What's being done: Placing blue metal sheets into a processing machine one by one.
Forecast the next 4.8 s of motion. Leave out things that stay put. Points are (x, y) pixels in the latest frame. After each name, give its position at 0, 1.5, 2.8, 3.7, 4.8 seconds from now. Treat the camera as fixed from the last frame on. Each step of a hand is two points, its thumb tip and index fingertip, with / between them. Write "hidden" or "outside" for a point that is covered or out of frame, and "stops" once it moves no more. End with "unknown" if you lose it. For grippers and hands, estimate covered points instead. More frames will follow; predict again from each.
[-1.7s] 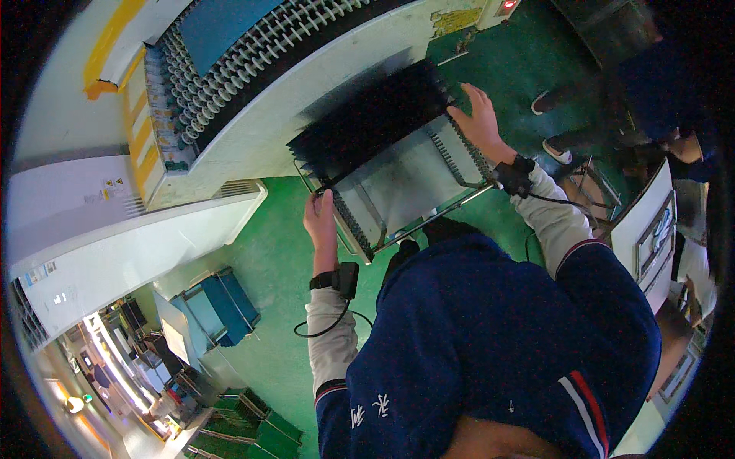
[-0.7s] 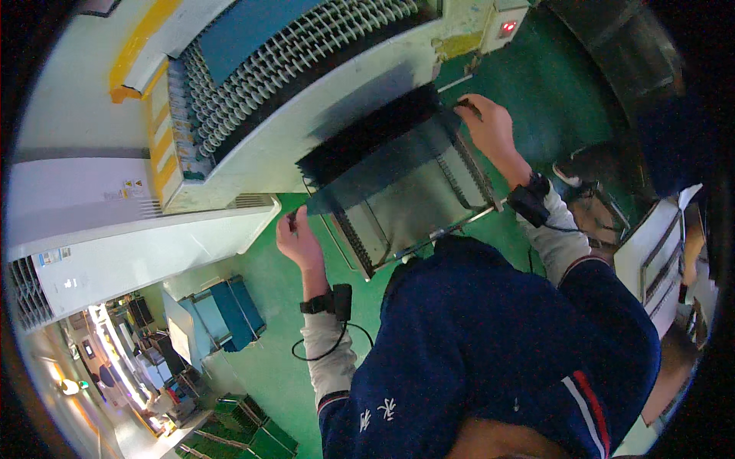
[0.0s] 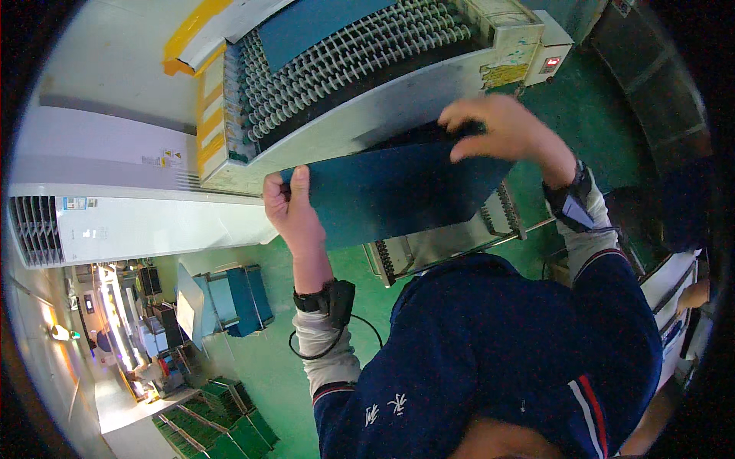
blue metal sheet: (390, 193) (361, 84) (339, 61) stops
slotted metal sheet rack: (436, 218) (436, 218) (436, 218) (431, 193) (432, 198)
left hand: (301, 170)/(299, 181) (345, 268)/(348, 269) (359, 222)/(352, 219) (365, 207)/(359, 209) (399, 258)/(384, 259)
right hand: (458, 149)/(454, 124) (384, 117)/(385, 124) (449, 94)/(439, 104) (499, 141)/(496, 148) (438, 117)/(446, 117)

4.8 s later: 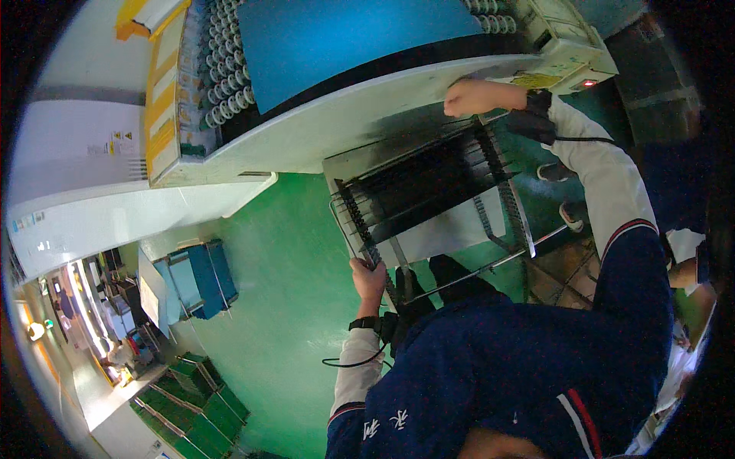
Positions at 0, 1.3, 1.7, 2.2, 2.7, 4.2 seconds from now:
blue metal sheet: hidden hidden hidden hidden (387, 214) (445, 161)
slotted metal sheet rack: (431, 212) (424, 210) (421, 212) (404, 224) (404, 216) (417, 217)
left hand: (380, 262)/(363, 263) (383, 259)/(365, 257) (384, 257)/(363, 255) (377, 252)/(361, 250) (356, 236)/(343, 231) (368, 234)/(344, 226)
right hand: (450, 114)/(457, 114) (451, 114)/(448, 107) (447, 116)/(447, 112) (432, 172)/(421, 165) (435, 204)/(422, 188) (562, 202)/(562, 182)

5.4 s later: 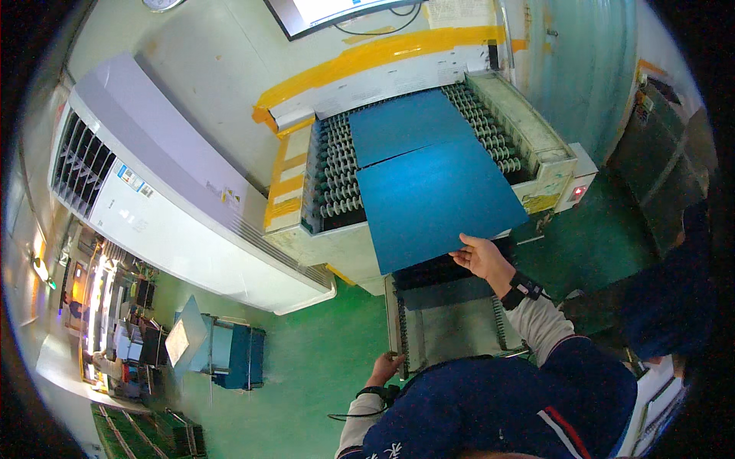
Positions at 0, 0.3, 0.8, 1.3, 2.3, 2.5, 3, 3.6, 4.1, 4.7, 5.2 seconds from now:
blue metal sheet: (439, 201) (424, 192) (426, 193) (428, 190) (426, 189) (429, 185) (423, 182) (410, 170) stops
right hand: (463, 235)/(459, 240) (447, 231)/(442, 236) (440, 231)/(434, 234) (442, 227)/(437, 232) (442, 223)/(438, 228) (443, 221)/(439, 226) (443, 214)/(438, 221) (444, 292)/(443, 280) (456, 285)/(458, 280) (461, 275)/(461, 270) (466, 275)/(464, 268)

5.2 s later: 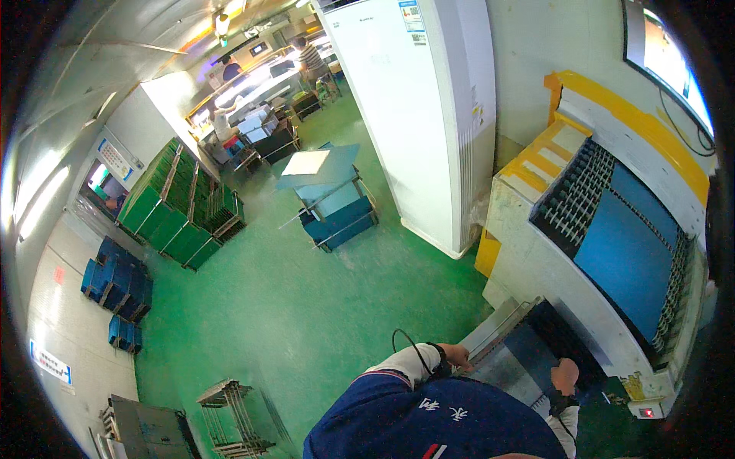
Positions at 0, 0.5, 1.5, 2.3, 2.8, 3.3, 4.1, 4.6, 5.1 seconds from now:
blue metal sheet: (535, 357) (535, 357) (536, 357) (543, 360) (544, 367) (551, 367) (548, 366) (548, 368) (562, 366)
left hand: (471, 370)/(461, 364) (471, 371)/(459, 367) (470, 372)/(460, 366) (474, 365)/(461, 364) (458, 362)/(445, 360) (457, 362)/(454, 348) (460, 352)/(447, 341) (464, 353)/(454, 347) (473, 360)/(469, 347)
right hand: (556, 369)/(561, 364) (556, 368)/(563, 362) (557, 368)/(562, 365) (559, 372)/(562, 371) (548, 370)/(550, 370) (544, 364)/(547, 365) (543, 361)/(544, 361) (543, 367)/(544, 365) (564, 358)/(567, 357)

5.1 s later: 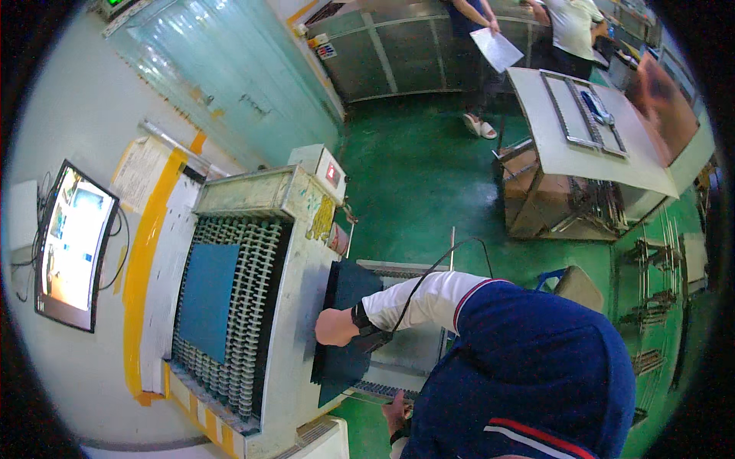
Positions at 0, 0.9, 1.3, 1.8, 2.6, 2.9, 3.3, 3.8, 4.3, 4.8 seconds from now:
blue metal sheet: (347, 333) (277, 356) (268, 326) (281, 328) (264, 319) (261, 320) (258, 319) (253, 319) (251, 316) (232, 322)
left hand: (402, 390)/(396, 398) (398, 394)/(398, 402) (397, 392)/(399, 400) (400, 392)/(404, 401) (428, 428)/(434, 428) (428, 427)/(435, 426) (431, 426)/(437, 425) stops
right hand: (339, 337)/(337, 335) (298, 322)/(293, 316) (324, 325)/(316, 324) (319, 326)/(315, 326) (295, 321)/(296, 323) (291, 324)/(293, 325) (288, 323)/(290, 324) (281, 326)/(286, 328) (278, 324)/(283, 327) (284, 333)/(294, 337)

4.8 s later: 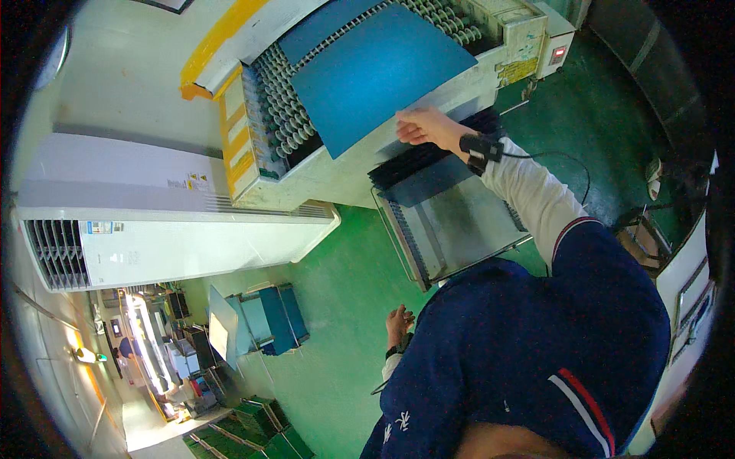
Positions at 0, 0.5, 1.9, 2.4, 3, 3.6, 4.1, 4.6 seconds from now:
left hand: (401, 305)/(403, 309) (402, 301)/(406, 303) (417, 298)/(421, 303) (418, 301)/(422, 308) (422, 314)/(422, 318) stops
right hand: (400, 115)/(402, 125) (436, 177)/(432, 163) (451, 159)/(447, 149) stops

